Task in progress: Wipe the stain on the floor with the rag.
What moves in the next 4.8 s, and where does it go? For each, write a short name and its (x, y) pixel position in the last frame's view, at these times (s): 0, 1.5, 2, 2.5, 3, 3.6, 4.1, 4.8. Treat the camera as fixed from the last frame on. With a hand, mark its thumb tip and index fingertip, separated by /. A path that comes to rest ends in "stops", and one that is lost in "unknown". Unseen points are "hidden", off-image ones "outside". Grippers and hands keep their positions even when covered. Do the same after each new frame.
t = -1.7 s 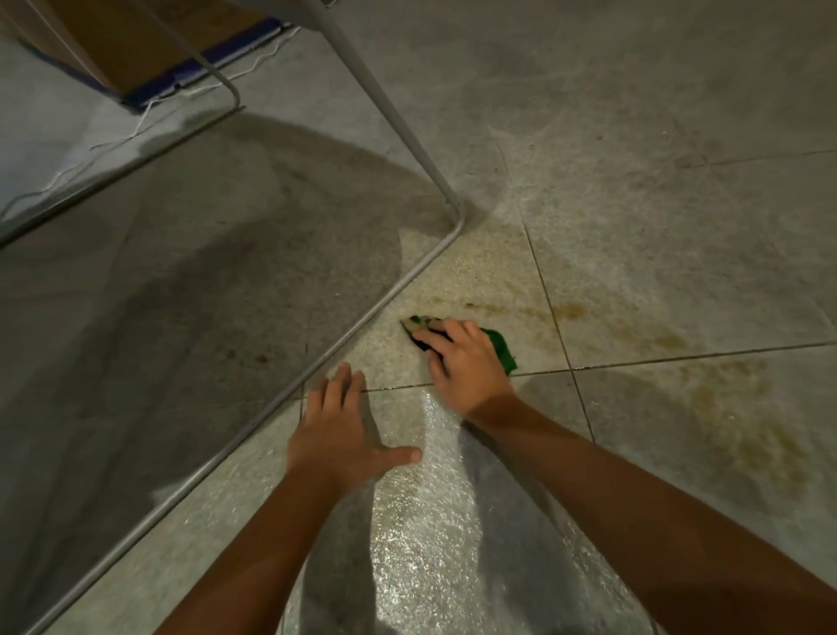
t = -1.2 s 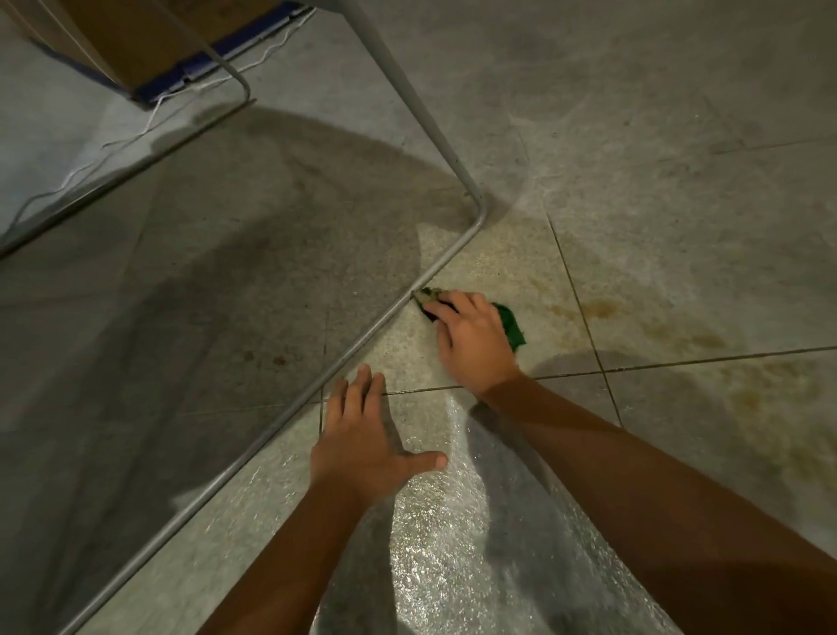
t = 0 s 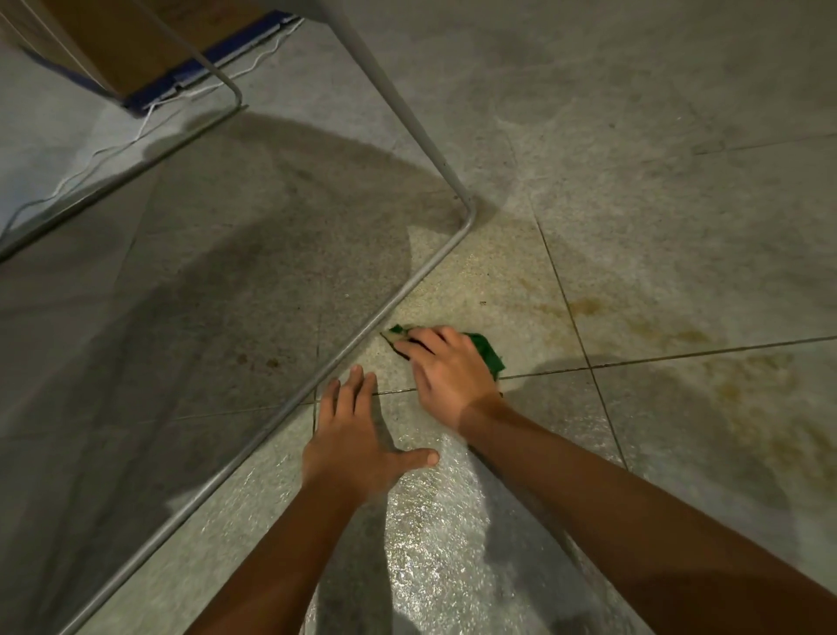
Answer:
green, black and beige rag: (450, 352) (593, 370) (572, 399) (638, 438) (705, 464) (747, 489) (784, 480) (828, 528)
left hand: (440, 453)/(367, 361) (550, 490)/(469, 381) (570, 494)/(478, 382) (571, 495)/(480, 383) (568, 496)/(481, 382) (648, 565)/(559, 426) (654, 576)/(561, 427) (656, 580)/(560, 427)
right hand: (416, 360)/(402, 344) (563, 368)/(548, 351) (537, 403)/(518, 385) (604, 448)/(582, 408) (670, 458)/(649, 423) (711, 481)/(683, 441) (752, 472)/(723, 436) (789, 525)/(752, 485)

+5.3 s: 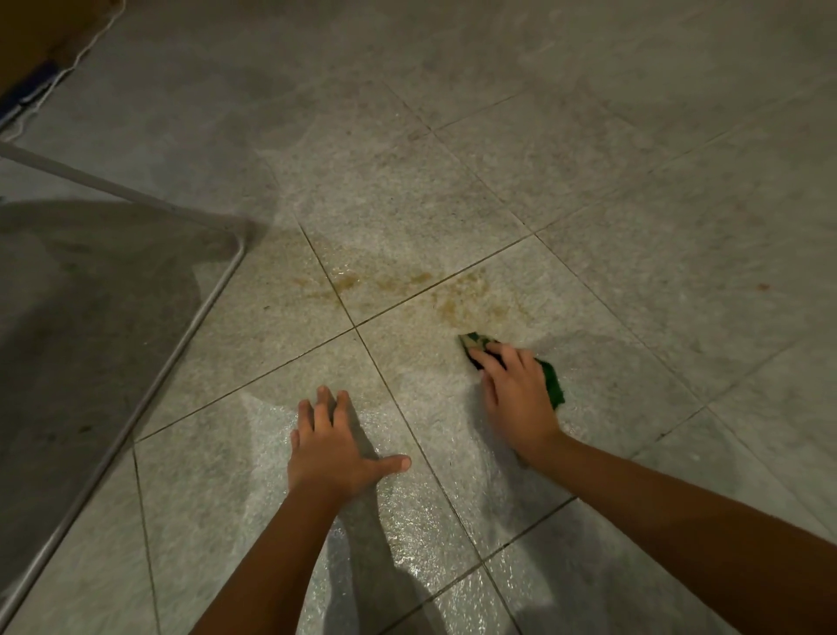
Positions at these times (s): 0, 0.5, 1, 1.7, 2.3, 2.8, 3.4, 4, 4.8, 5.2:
green, black and beige rag: (514, 371) (537, 355) (562, 344) (534, 337) (509, 361) (530, 334) (525, 333) (508, 311) (467, 304) (482, 304)
left hand: (411, 456)/(338, 381) (415, 447)/(338, 385) (407, 398)/(341, 335) (407, 397)/(343, 335) (406, 397)/(342, 335) (407, 396)/(341, 337) (375, 382)/(299, 334) (374, 378)/(294, 335) stops
right hand: (487, 371)/(480, 353) (510, 348)/(511, 328) (536, 327)/(533, 314) (507, 331)/(504, 314) (490, 374)/(470, 362) (506, 330)/(499, 309) (500, 318)/(500, 298) (483, 301)/(480, 283) (440, 300)/(436, 271) (455, 294)/(460, 267)

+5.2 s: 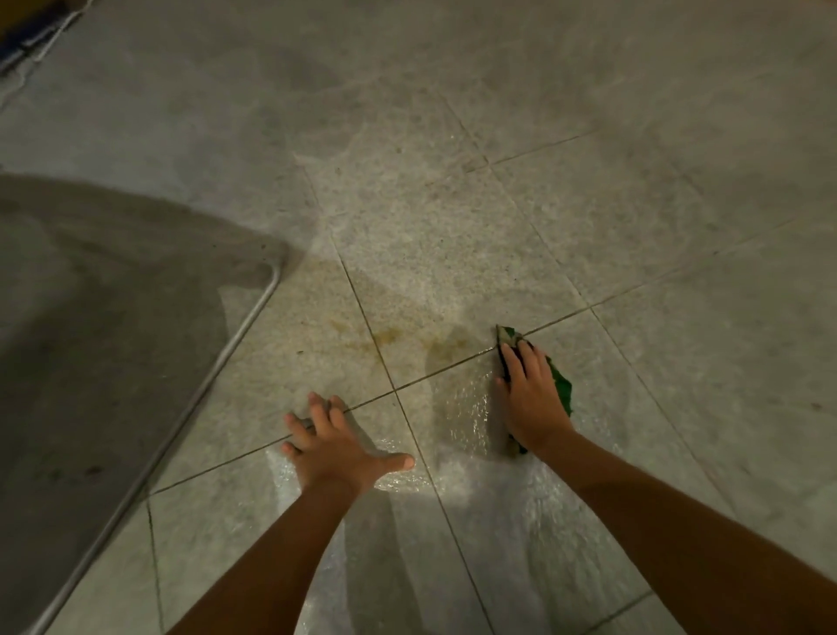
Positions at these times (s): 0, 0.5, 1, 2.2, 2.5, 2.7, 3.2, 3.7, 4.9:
green, black and beige rag: (531, 384) (532, 383) (511, 387) (512, 390) (467, 378) (480, 390) (440, 387) (459, 373) (416, 344)
left hand: (412, 455)/(325, 393) (413, 453)/(323, 393) (375, 440)/(307, 390) (377, 456)/(292, 396) (376, 454)/(291, 395) (377, 453)/(290, 395) (347, 461)/(258, 405) stops
right hand: (504, 368)/(511, 336) (508, 371)/(514, 348) (483, 377)/(483, 354) (488, 373)/(487, 351) (432, 374)/(444, 336) (455, 392)/(461, 353) (410, 392)/(414, 353) (434, 372)/(446, 342) (392, 340)/(396, 311)

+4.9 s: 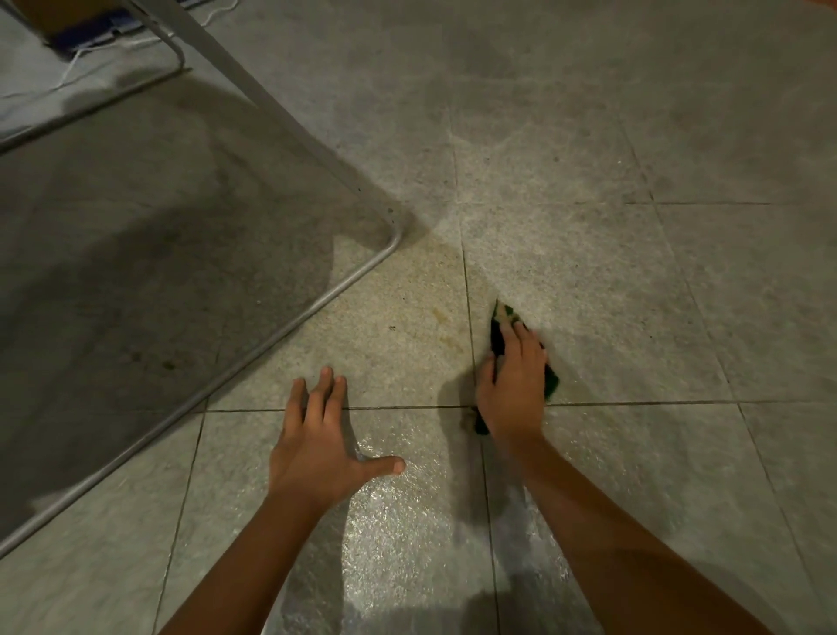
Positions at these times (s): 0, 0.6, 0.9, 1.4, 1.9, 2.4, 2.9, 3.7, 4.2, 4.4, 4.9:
green, black and beige rag: (515, 365) (503, 359) (431, 356) (453, 310) (469, 341) (397, 323) (446, 306) (478, 358) (362, 377) (373, 395) (466, 343)
left hand: (409, 462)/(334, 364) (378, 439)/(318, 344) (377, 437)/(319, 342) (378, 437)/(318, 342) (377, 437)/(319, 342) (378, 436)/(318, 343) (375, 438)/(318, 342) (359, 427)/(320, 366) (323, 435)/(293, 390) (314, 422)/(290, 385) (317, 420)/(298, 386)
right hand: (492, 350)/(505, 322) (479, 347)/(487, 317) (405, 352)/(403, 327) (427, 300)/(438, 272) (441, 339)/(442, 307) (370, 327)/(364, 305) (417, 293)/(418, 279) (478, 381)/(481, 336) (360, 392)/(355, 356) (364, 383)/(369, 352) (469, 323)/(480, 302)

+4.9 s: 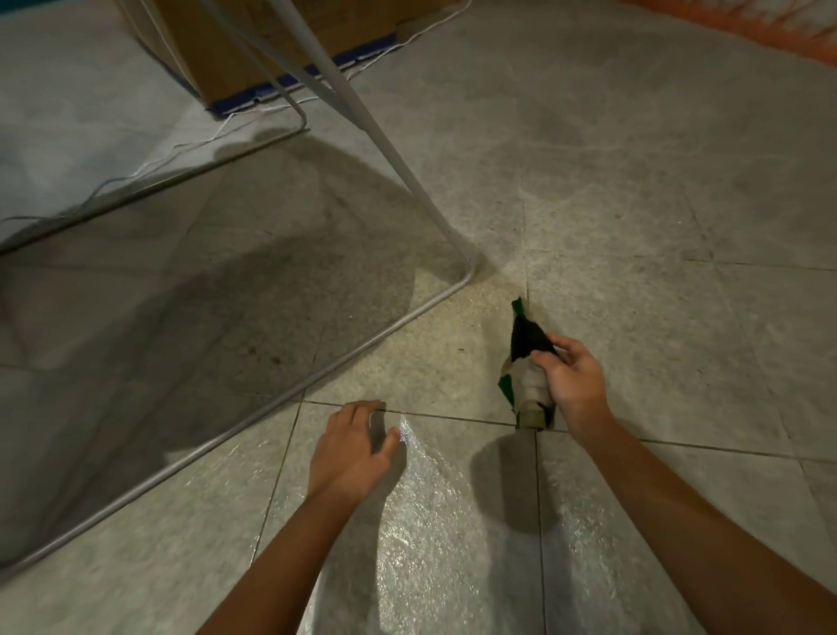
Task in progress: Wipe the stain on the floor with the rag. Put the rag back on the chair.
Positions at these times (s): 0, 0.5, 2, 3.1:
green, black and beige rag: (528, 369) (410, 373) (415, 25) outside
left hand: (396, 418)/(379, 388) (347, 427)/(330, 402) outside/(288, 43) unknown
right hand: (533, 351)/(543, 334) (401, 380)/(405, 367) outside outside

